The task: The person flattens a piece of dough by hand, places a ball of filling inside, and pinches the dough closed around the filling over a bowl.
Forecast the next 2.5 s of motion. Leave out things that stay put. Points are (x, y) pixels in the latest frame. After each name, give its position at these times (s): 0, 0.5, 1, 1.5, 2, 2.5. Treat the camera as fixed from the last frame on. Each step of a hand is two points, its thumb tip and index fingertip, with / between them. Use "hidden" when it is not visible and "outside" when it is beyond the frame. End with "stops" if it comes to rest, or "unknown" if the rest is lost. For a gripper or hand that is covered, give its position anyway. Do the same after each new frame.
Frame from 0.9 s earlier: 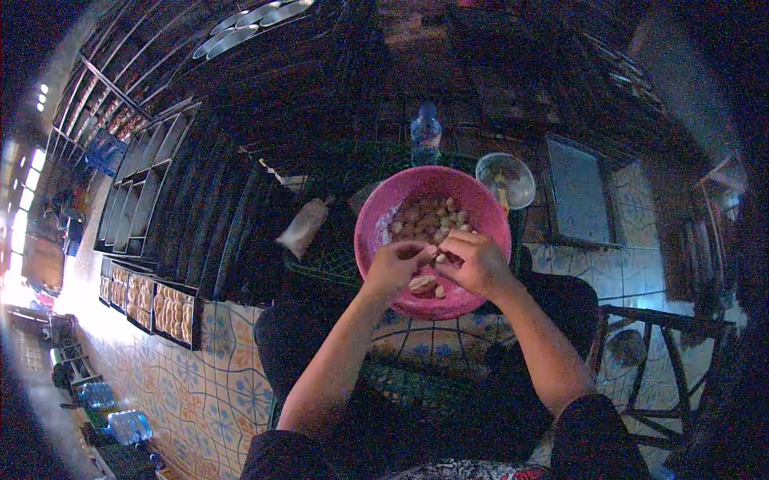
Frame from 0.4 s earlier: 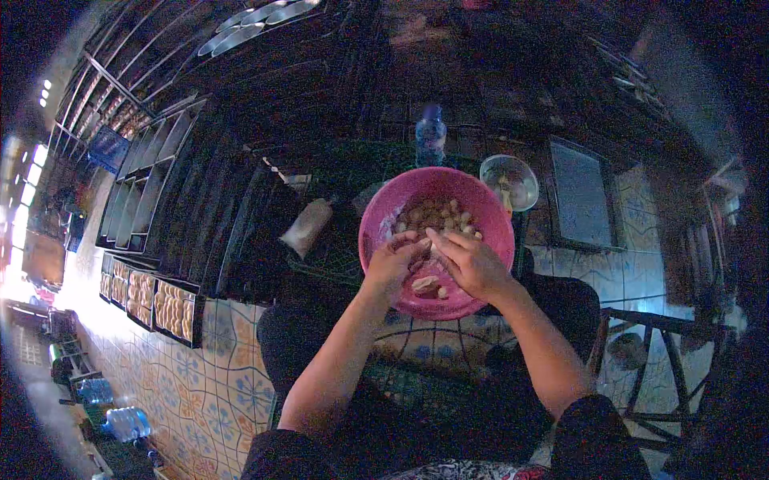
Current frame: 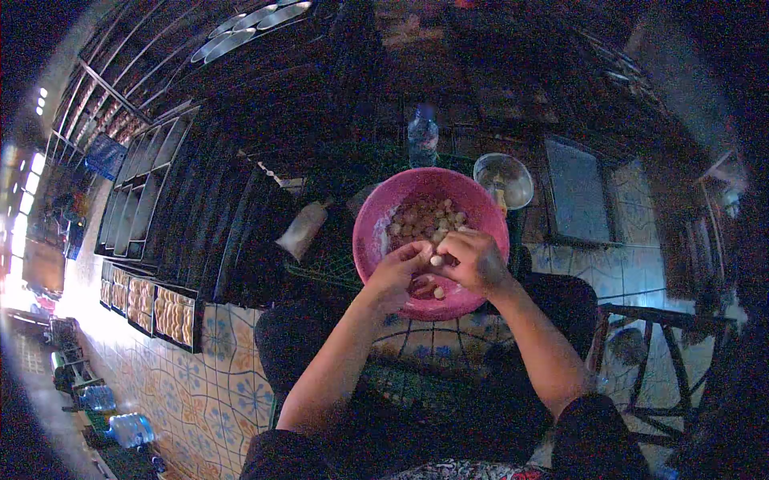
small pale dough piece: (435, 258) (424, 249) (426, 252) (433, 243) stops
left hand: (426, 244)/(435, 246) (414, 239)/(424, 241) (418, 242)/(414, 233) (436, 250)/(428, 234) (420, 243)/(417, 241) (426, 239)/(424, 238)
right hand: (435, 261)/(442, 250) (425, 255)/(424, 236) (428, 259)/(430, 239) (434, 241)/(438, 233) stops

